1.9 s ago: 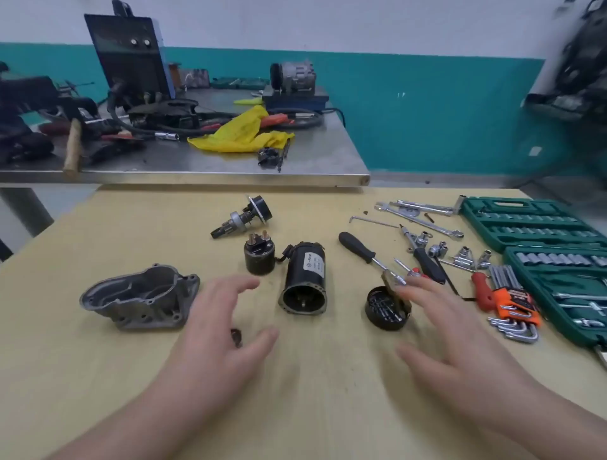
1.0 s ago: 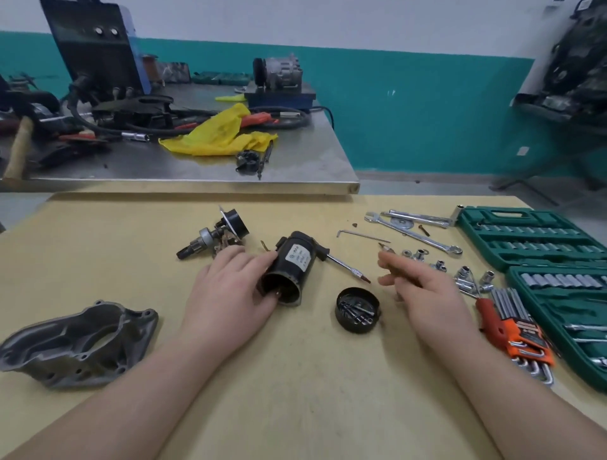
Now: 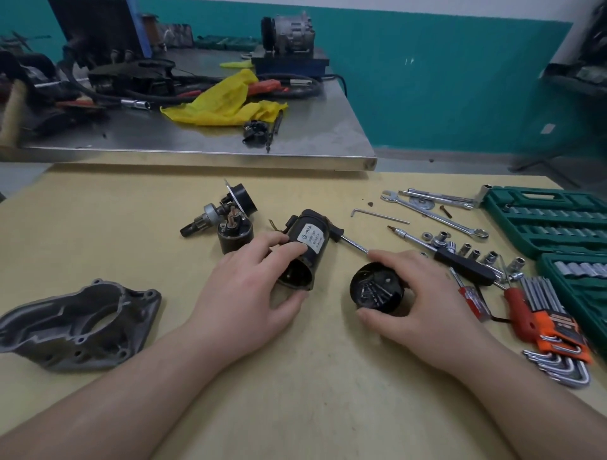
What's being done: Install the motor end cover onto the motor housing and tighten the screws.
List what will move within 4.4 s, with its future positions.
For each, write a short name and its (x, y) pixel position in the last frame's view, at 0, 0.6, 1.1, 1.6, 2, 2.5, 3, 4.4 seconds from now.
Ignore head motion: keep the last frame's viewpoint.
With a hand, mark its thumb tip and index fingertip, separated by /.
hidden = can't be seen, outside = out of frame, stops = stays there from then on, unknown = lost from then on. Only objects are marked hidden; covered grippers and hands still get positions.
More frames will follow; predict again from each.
black cylindrical motor housing: (303, 250) (304, 250) (303, 251) (311, 248) (301, 243) (281, 358) (313, 374) (291, 388)
round black end cover: (377, 288) (383, 280) (391, 269) (429, 254) (447, 261) (346, 351) (333, 374) (333, 374)
black coil spring: hidden (363, 284) (331, 261) stops
left hand: (300, 291)/(299, 247) (292, 290)/(300, 246) (295, 292)/(300, 248) (327, 247)/(305, 217) (321, 250)/(301, 201) (302, 401)/(279, 270) (307, 414)/(315, 281) (310, 381)/(261, 325)
right hand: (360, 318)/(364, 260) (362, 309)/(373, 242) (372, 285)/(381, 241) (443, 238)/(423, 219) (453, 237)/(424, 235) (330, 380)/(313, 320) (348, 321)/(322, 280) (326, 353)/(318, 329)

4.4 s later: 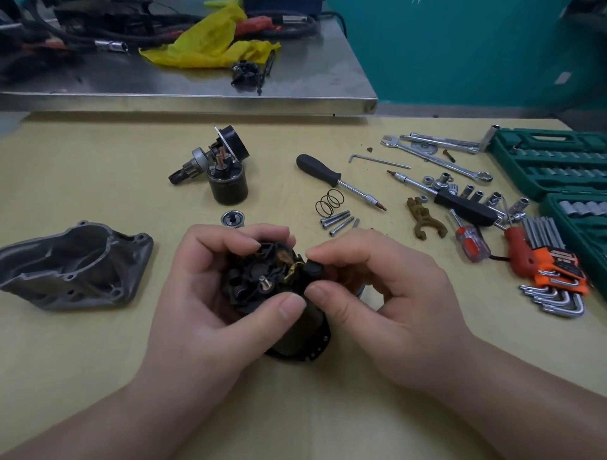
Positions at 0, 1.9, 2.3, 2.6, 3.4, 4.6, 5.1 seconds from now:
black cylindrical motor housing: (280, 302) (283, 306) (281, 308) (280, 309) (283, 322) (292, 321) (294, 327)
left hand: (300, 296)/(250, 249) (303, 303)/(259, 268) (312, 314)/(259, 271) (314, 310)/(261, 269) (298, 298)/(265, 279) (284, 272)/(265, 270) (307, 304)/(272, 277)

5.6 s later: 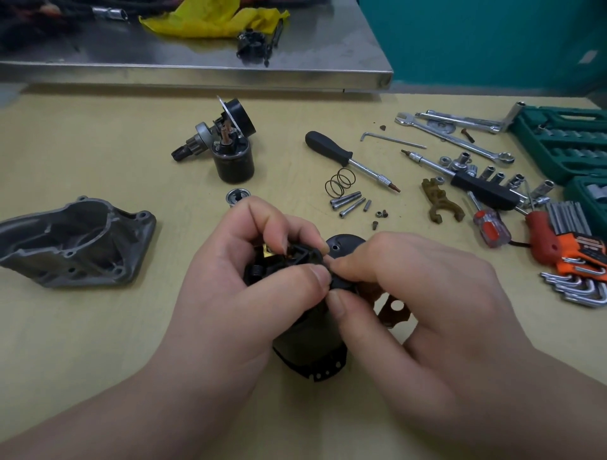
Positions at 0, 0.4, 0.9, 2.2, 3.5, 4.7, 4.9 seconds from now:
black cylindrical motor housing: (303, 313) (298, 308) (271, 269) (269, 264) (266, 275) stops
round black end cover: (345, 249) (345, 249) (345, 249) (345, 249) (242, 196) (210, 214) (215, 220)
left hand: (324, 304)/(284, 265) (327, 301)/(294, 237) (300, 267)/(286, 208) (295, 261)/(278, 202) (287, 241)/(278, 203) (290, 243)/(279, 213) (290, 248)/(279, 208)
right hand: (312, 255)/(353, 263) (343, 308)/(349, 290) (326, 278)/(320, 269) (343, 273)/(330, 218) (234, 105)/(232, 155) (243, 184)/(226, 166) (258, 188)/(234, 176)

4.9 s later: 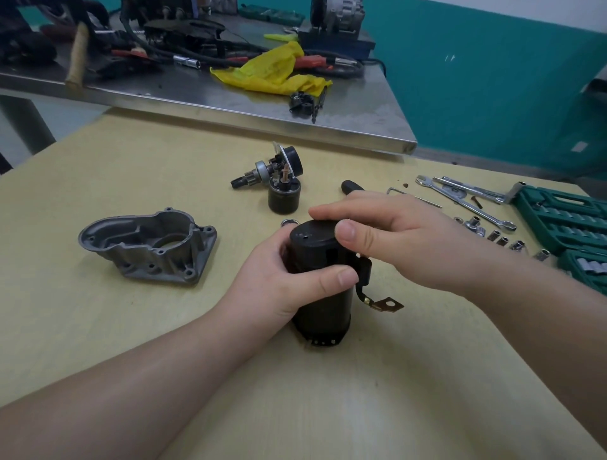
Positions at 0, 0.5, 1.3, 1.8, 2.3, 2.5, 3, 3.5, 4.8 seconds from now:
black cylindrical motor housing: (321, 296) (321, 298) (318, 293) (315, 293) (313, 290) (311, 288) (304, 288) (301, 289) (295, 276)
left hand: (350, 272)/(331, 240) (340, 263)/(317, 209) (322, 265)/(327, 219) (324, 264)/(318, 235) (316, 256)/(327, 225) (310, 257)/(321, 230) (292, 258)/(311, 223) (300, 254)/(306, 232) (287, 259)/(281, 239)
right hand: (339, 225)/(310, 212) (355, 225)/(327, 218) (353, 252)/(336, 219) (351, 257)/(330, 226) (343, 273)/(335, 231) (337, 269)/(333, 228) (320, 265)/(316, 226) (320, 265)/(317, 221) (323, 269)/(312, 228)

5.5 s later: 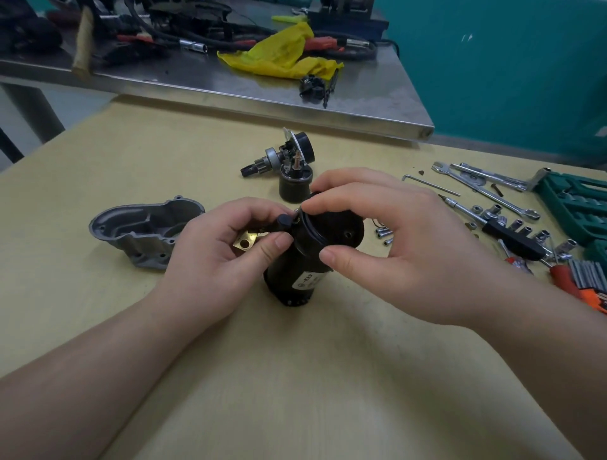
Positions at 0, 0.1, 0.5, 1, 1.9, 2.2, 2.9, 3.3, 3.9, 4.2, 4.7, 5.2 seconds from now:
black cylindrical motor housing: (299, 265) (298, 264) (295, 265) (301, 265) (306, 271) (313, 272) (338, 277) stops
round black end cover: (330, 228) (330, 227) (324, 231) (323, 225) (312, 235) (326, 236) (360, 249) stops
small metal nut: hidden hidden hidden hidden (432, 249) (432, 249) (424, 245) (415, 211) (365, 221) (365, 222) (368, 223) (370, 223)
left hand: (284, 232)/(291, 216) (283, 231)/(292, 216) (279, 238)/(289, 214) (306, 261)/(306, 211) (316, 235)/(307, 199) (331, 273)/(317, 203) (377, 299)/(355, 217) (376, 290)/(354, 212) (373, 295)/(355, 218) (376, 290)/(353, 214) stops
right hand: (328, 250)/(308, 213) (326, 246)/(304, 213) (305, 257)/(292, 211) (310, 252)/(319, 193) (333, 242)/(318, 206) (443, 234)/(427, 223) (416, 240)/(413, 241) (411, 215)/(406, 218) (364, 217)/(355, 215) (367, 217)/(351, 216) (357, 215)/(361, 221) (379, 185)/(376, 220)

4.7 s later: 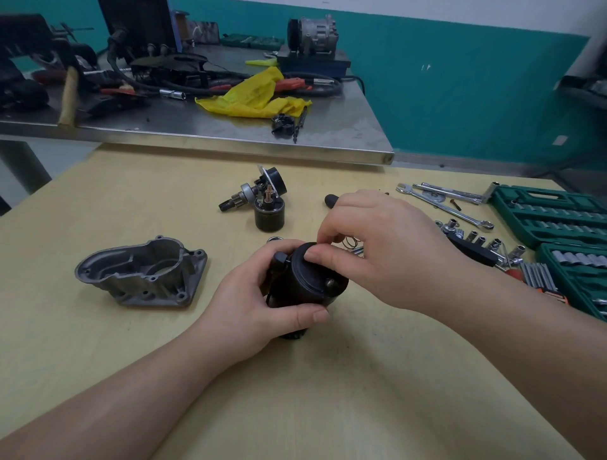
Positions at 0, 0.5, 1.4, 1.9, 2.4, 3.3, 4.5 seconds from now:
right hand: (311, 244)/(320, 247) (326, 218)/(333, 246) (316, 239)/(334, 245) (312, 244)/(334, 241) (311, 253)/(329, 241) (324, 246)/(335, 241) (317, 241)/(334, 241)

